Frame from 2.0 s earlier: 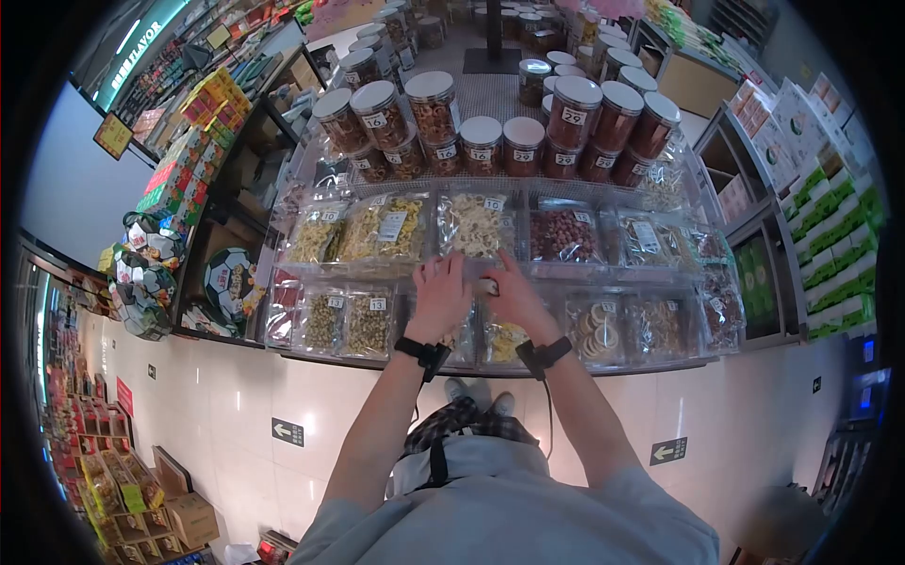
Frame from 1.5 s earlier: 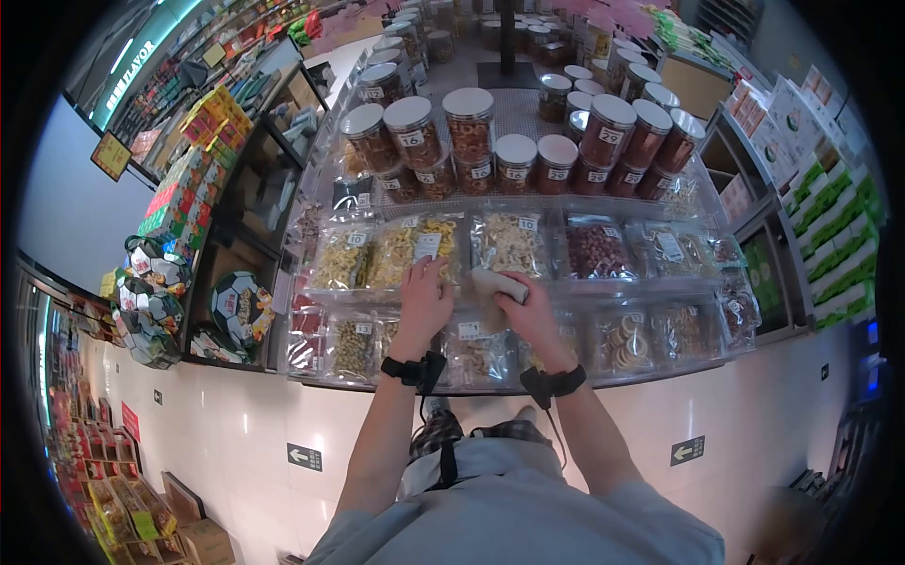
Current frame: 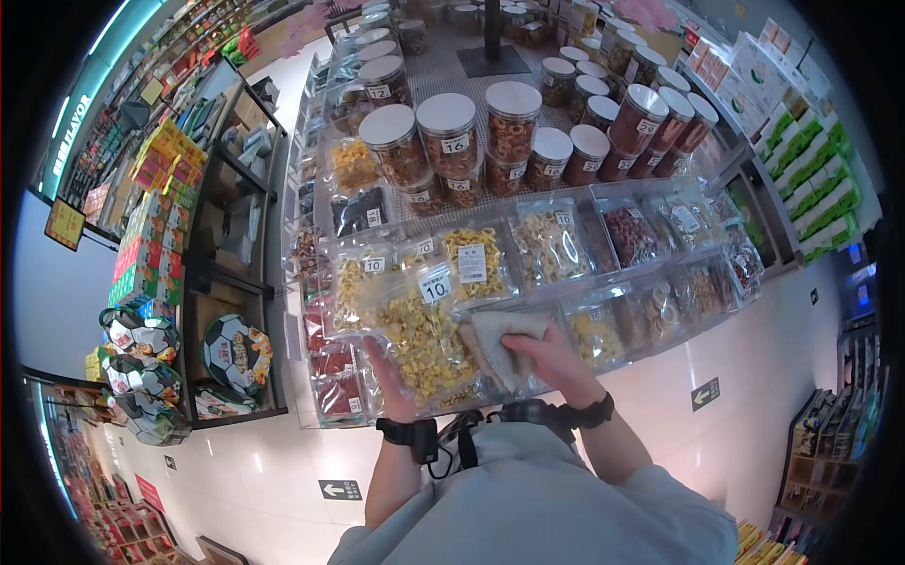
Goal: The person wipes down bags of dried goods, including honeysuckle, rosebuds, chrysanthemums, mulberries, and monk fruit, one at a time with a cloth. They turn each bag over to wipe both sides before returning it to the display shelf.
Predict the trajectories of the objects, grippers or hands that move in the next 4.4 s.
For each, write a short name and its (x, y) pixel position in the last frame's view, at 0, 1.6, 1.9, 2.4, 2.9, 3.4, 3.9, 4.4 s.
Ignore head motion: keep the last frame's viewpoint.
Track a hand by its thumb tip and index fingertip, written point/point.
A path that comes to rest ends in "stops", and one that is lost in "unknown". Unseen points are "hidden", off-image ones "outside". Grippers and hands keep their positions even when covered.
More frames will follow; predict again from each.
grey cleaning cloth: (502, 343) (454, 385) (436, 392) (433, 372) (447, 318) (434, 350) (489, 343) (536, 323)
bag of yellow dried flowers: (421, 339) (388, 362) (404, 346) (418, 372) (439, 372) (448, 388) (437, 360) (476, 352)
left hand: (392, 333)/(423, 308) (388, 401)/(366, 342) (357, 374)/(411, 329) (380, 382)/(411, 340) (396, 376)/(439, 347) (407, 372)/(451, 350) (410, 352)/(434, 325) (424, 351)/(450, 339)
right hand: (505, 340)/(494, 322) (462, 423)/(437, 409) (451, 414)/(423, 398) (451, 387)/(424, 366) (462, 350)/(433, 319) (458, 361)/(428, 334) (495, 351)/(485, 321) (527, 331)/(523, 302)

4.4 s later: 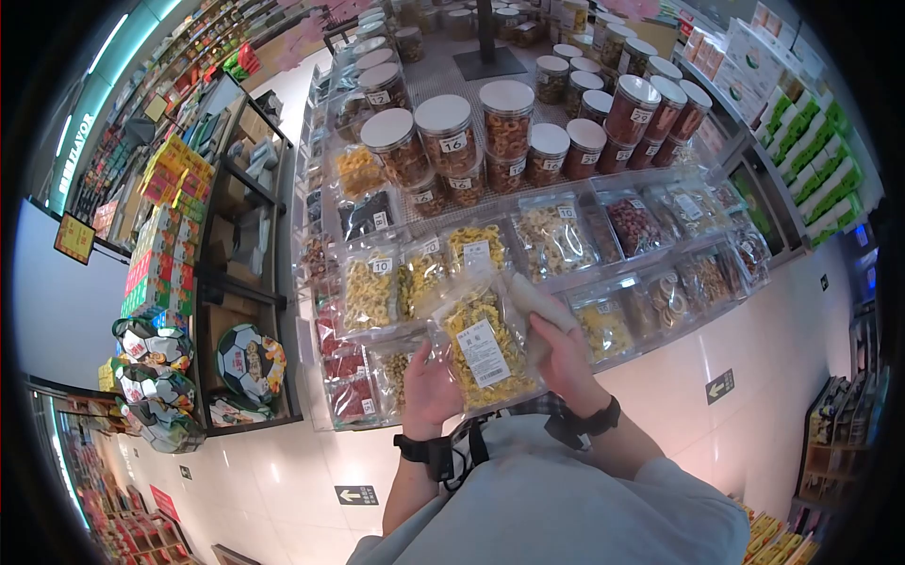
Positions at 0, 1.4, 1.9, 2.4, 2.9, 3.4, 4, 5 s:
grey cleaning cloth: (539, 311) (463, 352) (451, 344) (460, 316) (481, 368) (520, 331) (545, 311) (440, 321)
bag of yellow dried flowers: (482, 343) (419, 331) (442, 342) (458, 355) (429, 339) (474, 296) (479, 272) (478, 257)
left hand: (432, 344)/(457, 332) (371, 357)/(429, 324) (415, 366)/(447, 342) (433, 369)/(459, 349) (409, 338)/(443, 325) (462, 336)/(443, 304) (464, 301)/(445, 281) (372, 320)/(357, 304)
right hand: (530, 319)/(525, 291) (470, 395)/(441, 367) (474, 363)/(438, 340) (476, 343)/(447, 317) (496, 381)/(469, 360) (518, 331)/(505, 303) (558, 305)/(528, 283) (448, 313)/(439, 299)

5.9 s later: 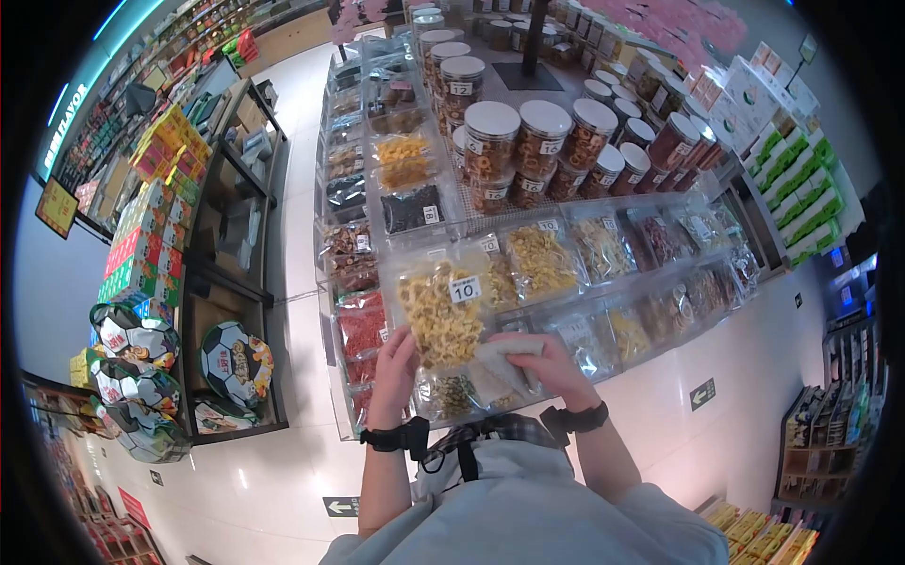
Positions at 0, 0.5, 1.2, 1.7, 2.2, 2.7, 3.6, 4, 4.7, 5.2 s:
grey cleaning cloth: (506, 362) (555, 347) (538, 402) (543, 386) (469, 381) (379, 386) (453, 324) (454, 361) (518, 367) (505, 368)
bag of pale dried chrysanthemums: (441, 311) (459, 348) (492, 338) (499, 346) (434, 352) (383, 352) (440, 361) (419, 337) (458, 322) (413, 362)
left hand: (410, 341)/(411, 323) (414, 379)/(473, 333) (472, 376)/(518, 336) (493, 388)/(515, 340) (402, 392)/(458, 350) (336, 381)/(403, 351) (389, 366)/(427, 340) (385, 353)/(447, 324) (408, 359)/(426, 321) (359, 364)/(422, 322)
right hand: (509, 359)/(495, 342) (562, 353)/(551, 334) (551, 430)/(532, 413) (552, 411)/(537, 388) (474, 415)/(452, 392) (400, 406)/(374, 378) (470, 359)/(441, 323) (466, 400)/(436, 374) (501, 369)/(504, 334) (513, 365)/(506, 345)

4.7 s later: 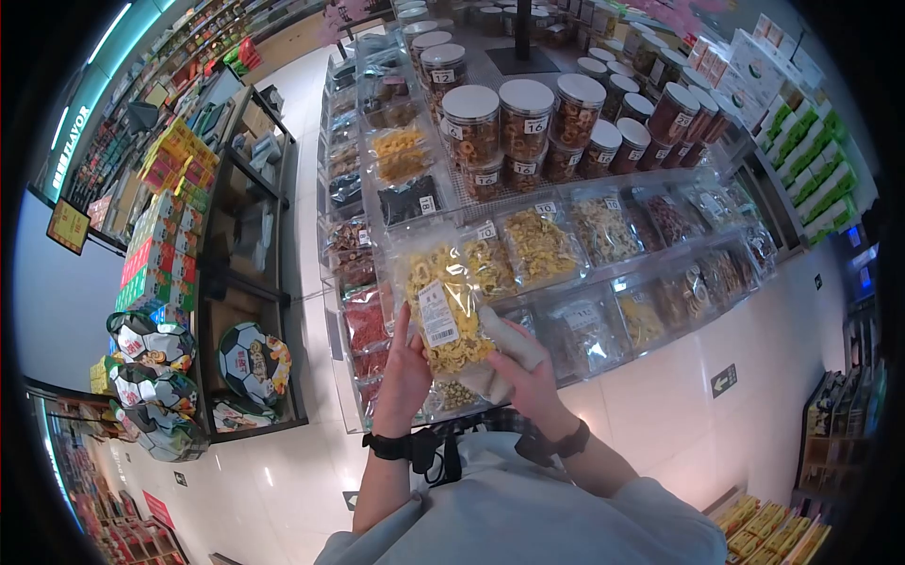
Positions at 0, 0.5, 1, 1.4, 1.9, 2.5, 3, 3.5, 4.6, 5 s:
grey cleaning cloth: (506, 356) (495, 357) (426, 400) (447, 356) (431, 339) (460, 347) (473, 302) (493, 291) (301, 449) (244, 455)
bag of pale dried chrysanthemums: (445, 311) (403, 351) (412, 336) (420, 345) (432, 358) (424, 318) (431, 278) stops
left hand: (389, 350)/(415, 311) (344, 356)/(406, 312) (351, 364)/(430, 318) (361, 361)/(409, 324) (370, 358)/(420, 326) (408, 325)/(386, 305) (419, 314)/(399, 290) (423, 310)/(401, 292) (280, 439)/(278, 427) (234, 450)/(234, 439)
right hand: (488, 358)/(492, 322) (502, 354)/(496, 333) (448, 418)/(418, 398) (451, 397)/(421, 370) (453, 368)/(416, 334) (447, 360)/(446, 329) (473, 282)/(469, 275) (494, 282)/(493, 270) (303, 444)/(300, 431) (240, 450)/(239, 440)

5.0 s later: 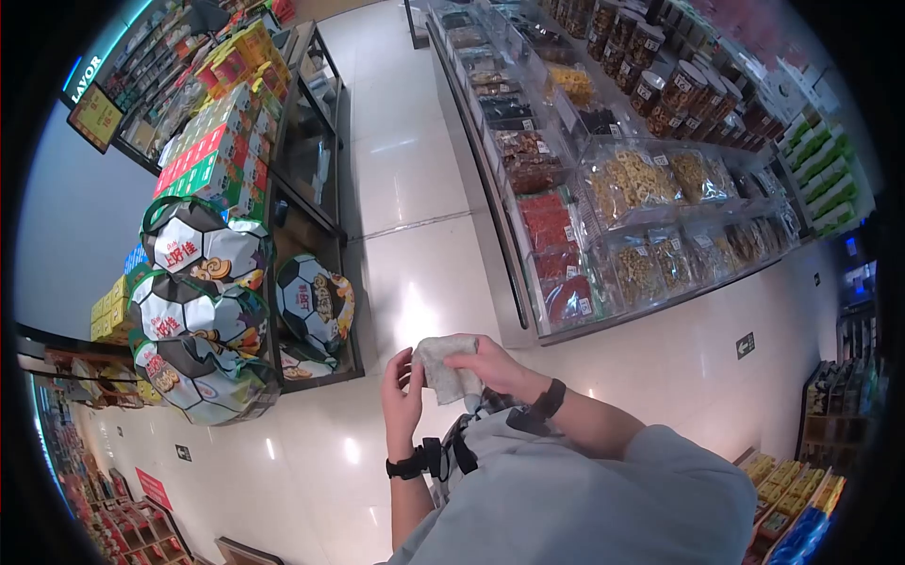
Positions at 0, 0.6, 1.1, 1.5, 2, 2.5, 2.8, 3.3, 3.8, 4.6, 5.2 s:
grey cleaning cloth: (448, 367) (430, 202) (483, 153) (513, 158) (555, 144) (593, 109) (600, 127) (602, 95) (558, 77) (532, 50) (533, 56)
bag of black dried mulberries: (600, 121) (600, 121) (600, 121) (600, 121) (600, 121) (603, 121) (604, 131) (608, 106) (554, 80) (547, 79) (541, 66)
left hand: (422, 367)/(415, 351) (404, 214)/(402, 204) (437, 129)/(445, 126) (491, 94)/(498, 94) (548, 101)/(558, 100) (597, 93)/(599, 96) (599, 105)/(605, 101) (595, 75)/(602, 85) (534, 44)/(559, 61) (536, 36)/(564, 66) (535, 22)/(564, 56)
right hand: (448, 359)/(436, 347) (432, 196)/(425, 189) (487, 150)/(492, 148) (518, 157)/(528, 158) (559, 144)/(568, 146) (593, 114)/(605, 111) (595, 124)/(605, 128) (605, 95)/(614, 98) (559, 76)/(570, 79) (515, 58)/(533, 43) (512, 64)/(532, 47)

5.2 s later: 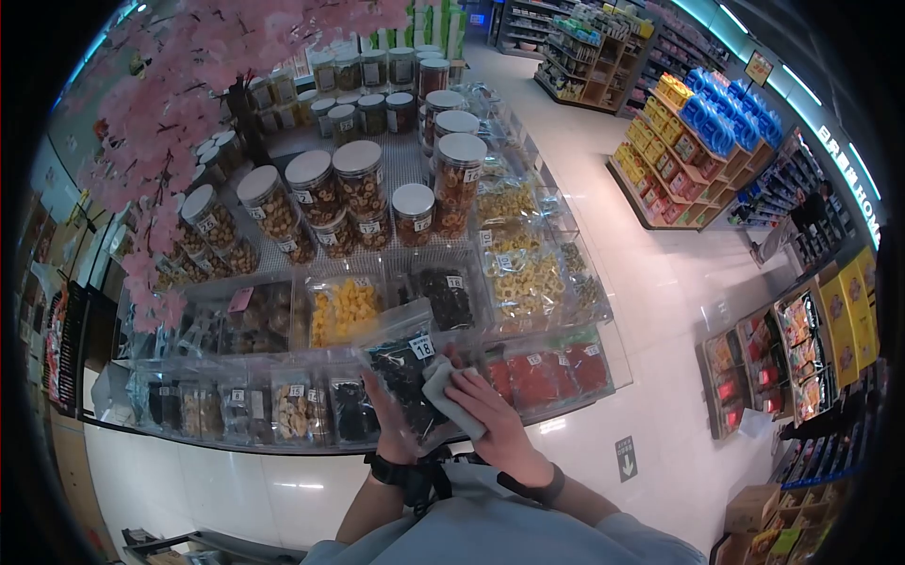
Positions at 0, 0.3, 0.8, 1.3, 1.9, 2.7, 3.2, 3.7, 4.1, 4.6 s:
grey cleaning cloth: (452, 397) (445, 408) (429, 407) (464, 358) (478, 349) (439, 410) (517, 384) (504, 382) (434, 427) (463, 386)
bag of black dried mulberries: (409, 373) (418, 368) (426, 369) (444, 384) (452, 387) (416, 360) (444, 339) (416, 361) (433, 356) (424, 367)
left hand: (356, 369)/(431, 340) (359, 371)/(437, 341) (364, 376)/(444, 351) (397, 374)/(449, 360) (418, 370)/(466, 370) (363, 352)/(431, 335) (365, 362)/(426, 338) (333, 370)/(397, 328) (352, 380)/(426, 350) (352, 377)/(427, 343)
right hand: (461, 429)/(443, 396) (456, 445)/(430, 418) (451, 430)/(426, 404) (462, 388)/(449, 358) (484, 376)/(470, 338) (454, 438)/(435, 411) (504, 373)/(505, 350) (508, 387)/(514, 361) (456, 441)/(426, 422) (471, 418)/(450, 384)

